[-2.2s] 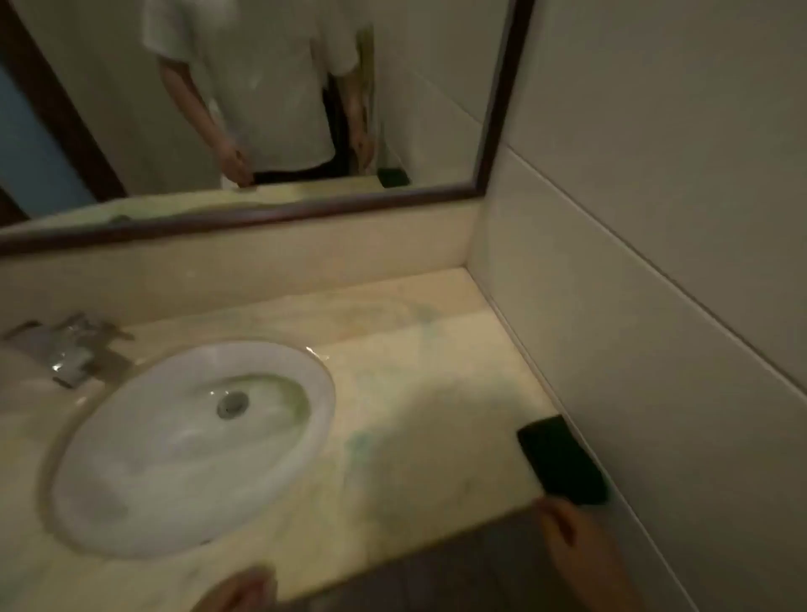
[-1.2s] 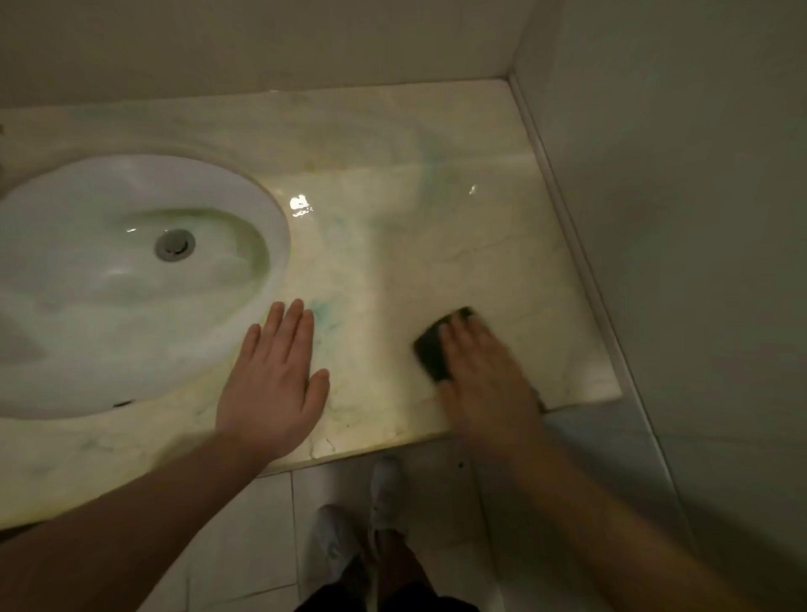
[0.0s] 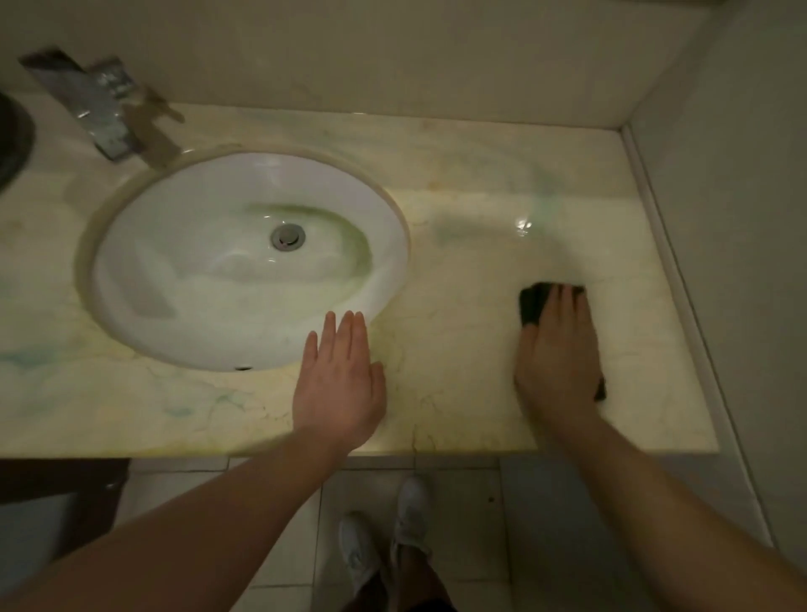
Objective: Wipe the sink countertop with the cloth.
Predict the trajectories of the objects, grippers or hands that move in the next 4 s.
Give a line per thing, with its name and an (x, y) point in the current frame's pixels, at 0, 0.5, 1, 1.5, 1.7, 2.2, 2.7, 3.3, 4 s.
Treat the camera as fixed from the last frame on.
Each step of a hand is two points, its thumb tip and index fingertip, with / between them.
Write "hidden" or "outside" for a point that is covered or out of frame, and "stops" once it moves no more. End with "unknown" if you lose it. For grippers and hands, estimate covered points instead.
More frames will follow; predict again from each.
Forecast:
dark green cloth: (557, 331) (624, 297) (513, 199) (474, 220) (479, 247) (529, 176) (510, 159) (350, 138) (214, 116)
left hand: (374, 362)/(355, 316) (457, 293)/(429, 247) (455, 296)/(428, 253) (453, 296)/(427, 253) (451, 296)/(420, 252) (453, 293)/(422, 248) (545, 185)/(520, 152) (381, 162)/(354, 144) (256, 123)/(205, 104)
right hand: (540, 328)/(565, 294) (601, 293)/(632, 267) (494, 212)/(496, 178) (458, 234)/(454, 198) (462, 272)/(441, 241) (505, 179)/(524, 159) (565, 187)/(583, 181) (401, 135)/(427, 121) (396, 146)/(425, 124)

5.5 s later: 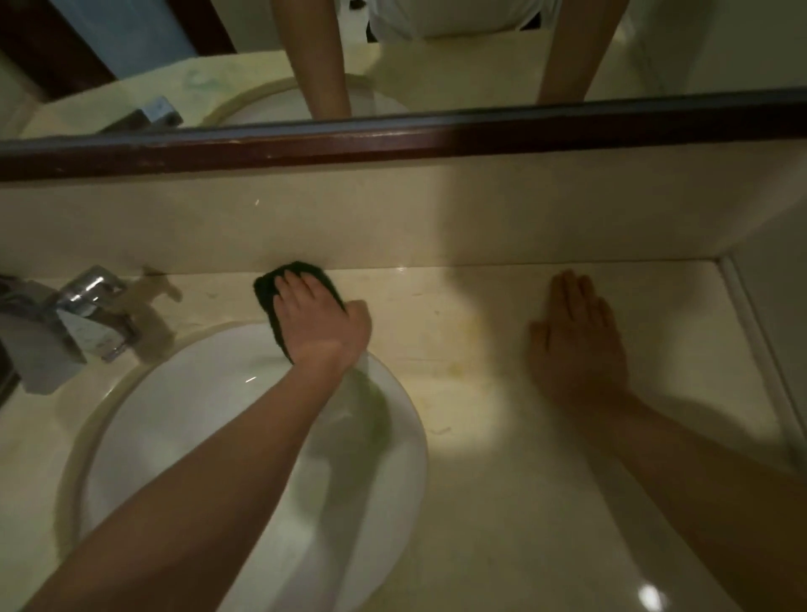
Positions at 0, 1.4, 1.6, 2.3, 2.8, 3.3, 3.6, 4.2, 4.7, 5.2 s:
dark green cloth: (300, 305) (502, 491) outside outside outside outside outside outside outside outside
left hand: (348, 305)/(298, 277) (586, 534)/(526, 449) outside/(633, 573) outside outside outside outside outside outside outside
right hand: (540, 326)/(562, 286) (596, 435)/(604, 381) (613, 481)/(613, 416) outside/(467, 585) outside/(297, 600) outside/(164, 600) outside/(77, 575) outside/(26, 523) outside/(22, 525) outside

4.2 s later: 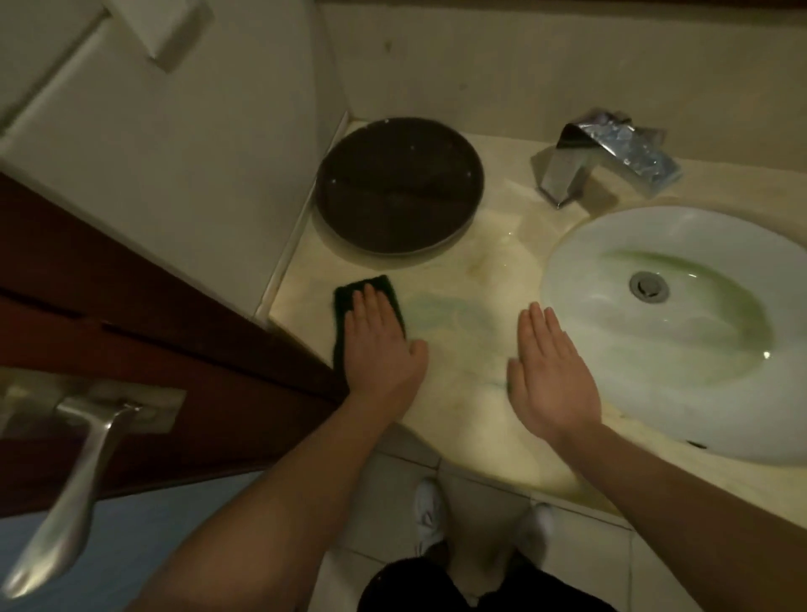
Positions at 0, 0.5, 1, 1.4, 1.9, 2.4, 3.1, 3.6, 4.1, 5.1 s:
dark green cloth: (366, 322) (361, 306) (412, 342) (378, 307) (428, 324) (488, 257) (416, 374) (576, 395) (501, 383) (511, 354)
left hand: (410, 335)/(370, 291) (407, 314)/(365, 278) (336, 303)/(311, 276) (339, 300)/(311, 277) (348, 297)/(309, 276) (353, 295)/(311, 274) (348, 297)/(309, 276) (393, 315)/(357, 283) (347, 309)/(346, 284) (371, 325)/(370, 291)
right hand: (517, 357)/(528, 314) (516, 357)/(529, 314) (419, 350)/(428, 299) (372, 323)/(362, 281) (416, 339)/(415, 294) (467, 262)/(484, 226) (403, 399)/(402, 346) (579, 394)/(615, 364) (484, 401)/(489, 349) (501, 361)/(494, 335)

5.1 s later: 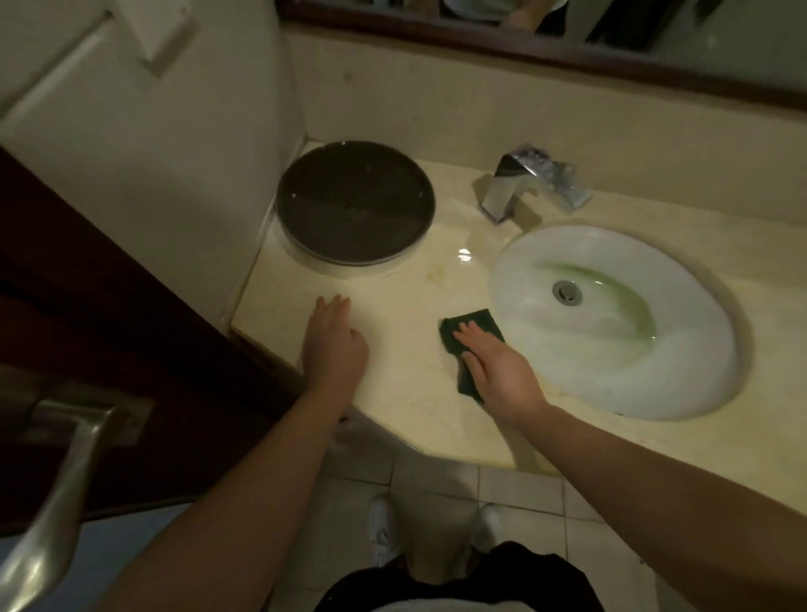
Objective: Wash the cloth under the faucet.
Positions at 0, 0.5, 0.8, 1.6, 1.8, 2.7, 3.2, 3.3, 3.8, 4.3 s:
dark green cloth: (474, 347) (625, 295) (670, 281) (698, 219) (697, 195) (566, 251) (570, 243) (572, 241) (561, 249) (567, 247)
left hand: (345, 328)/(341, 296) (576, 273)/(570, 262) (655, 281)/(656, 276) (694, 233)/(661, 184) (701, 232)/(685, 194) (567, 232)/(564, 216) (570, 221)/(572, 207) (576, 212)/(575, 205) (563, 206)/(572, 213) (555, 203)/(568, 204)
right hand: (466, 353)/(458, 331) (634, 255)/(603, 244) (682, 240)/(652, 229) (722, 163)/(705, 175) (757, 146)/(737, 158) (575, 173)/(576, 172) (576, 155)/(571, 168) (582, 179)/(564, 204) (564, 227)/(529, 249) (564, 235)/(548, 241)

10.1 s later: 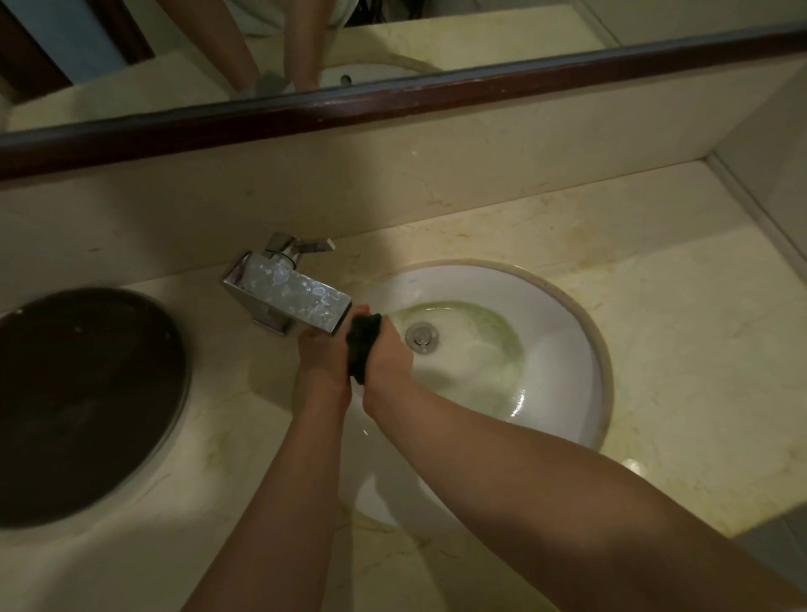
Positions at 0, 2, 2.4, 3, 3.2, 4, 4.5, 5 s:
dark green cloth: (363, 344) (370, 338) (350, 350) (353, 343) (362, 349) (506, 356) (500, 287) (517, 347)
left hand: (369, 310)/(368, 314) (341, 315)/(355, 319) (329, 316)/(357, 312) (326, 306)/(354, 300) (348, 316)/(362, 321) (479, 311)/(463, 301) (473, 356)/(457, 346) (505, 275)/(514, 287)
right hand: (366, 317)/(347, 331) (369, 286)/(365, 317) (347, 285)/(340, 315) (338, 228)/(315, 242) (354, 252)/(337, 258) (491, 255)/(474, 288) (630, 148)/(606, 151) (521, 301)/(470, 331)

